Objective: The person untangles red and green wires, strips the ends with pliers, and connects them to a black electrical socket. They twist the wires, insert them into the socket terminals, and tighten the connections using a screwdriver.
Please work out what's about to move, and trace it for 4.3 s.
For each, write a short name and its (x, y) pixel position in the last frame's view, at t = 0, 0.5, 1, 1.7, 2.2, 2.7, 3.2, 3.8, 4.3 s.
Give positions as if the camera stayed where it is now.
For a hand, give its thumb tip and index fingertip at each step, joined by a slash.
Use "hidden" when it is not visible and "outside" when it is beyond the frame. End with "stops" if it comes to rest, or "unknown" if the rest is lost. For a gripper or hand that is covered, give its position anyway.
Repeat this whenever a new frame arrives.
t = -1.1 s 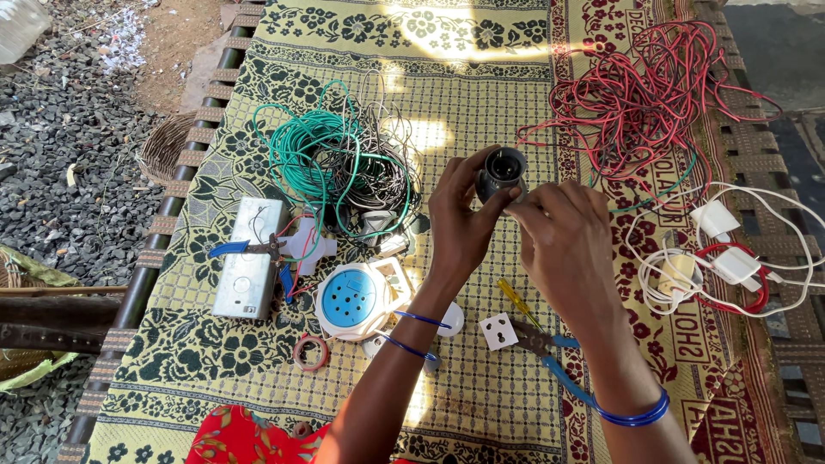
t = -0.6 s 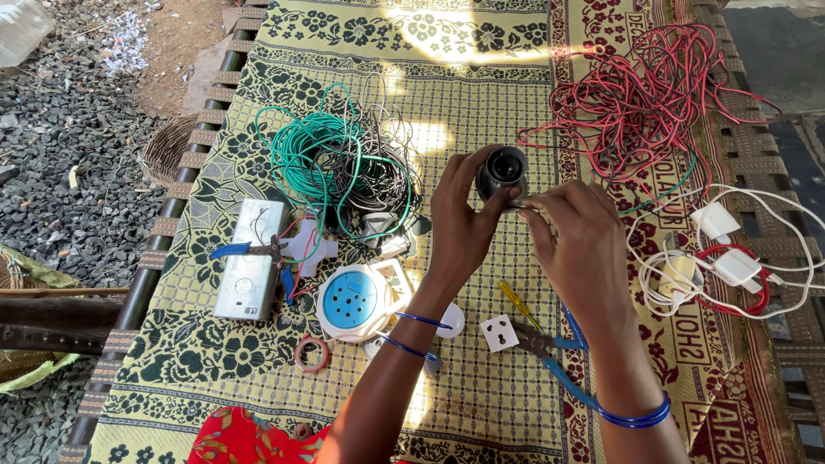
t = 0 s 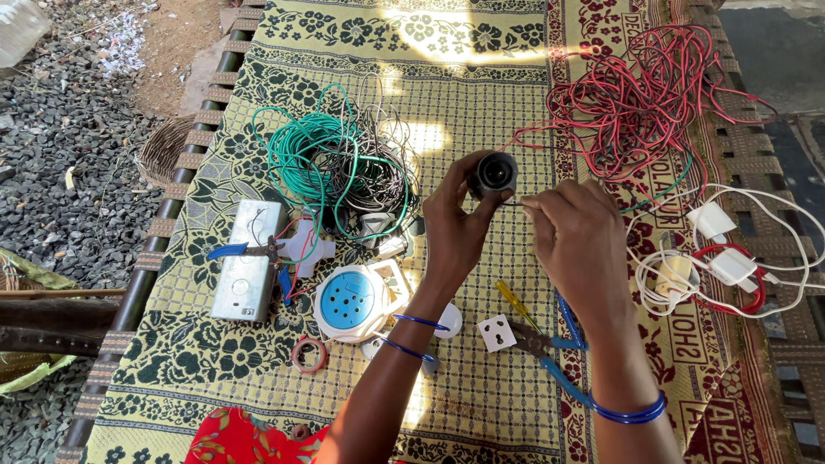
black bulb socket: (494, 177) (492, 178) (498, 176) (502, 184) (495, 181) (489, 170) (470, 186) (463, 198) (435, 185)
red and black wire lead: (520, 202) (518, 203) (518, 193) (521, 175) (523, 181) (498, 211) (477, 225) (489, 218) (476, 238)
left hand: (506, 189)/(491, 153) (507, 193)/(489, 156) (509, 185)/(487, 156) (499, 162)/(486, 171) (494, 163)/(483, 165) (488, 167)/(471, 148) (474, 175)/(455, 169) (440, 164)/(454, 182) (402, 157)/(415, 170)
right hand: (530, 208)/(529, 201) (529, 207)/(528, 201) (531, 196)/(529, 186) (526, 173)/(524, 163) (541, 180)/(530, 170) (489, 219)/(490, 214) (474, 238)/(466, 243) (475, 224)/(493, 214) (481, 238)/(487, 238)

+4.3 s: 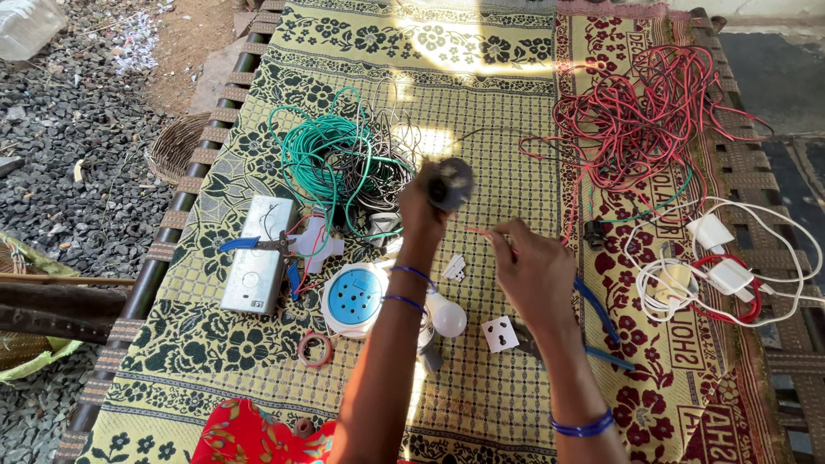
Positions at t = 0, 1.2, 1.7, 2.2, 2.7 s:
black bulb socket: (449, 184) (466, 233) (431, 204) (426, 226) (425, 235)
red and black wire lead: (489, 233) (514, 204) (535, 209) (491, 238) (492, 244)
left hand: (418, 157)/(430, 170) (496, 197)/(492, 189) (412, 147)/(426, 168) (397, 161)/(419, 190) (404, 164)/(423, 196)
right hand: (494, 234)/(499, 234) (512, 201)/(515, 202) (532, 210)/(533, 208) (490, 244)/(491, 237) (492, 245)/(487, 242)

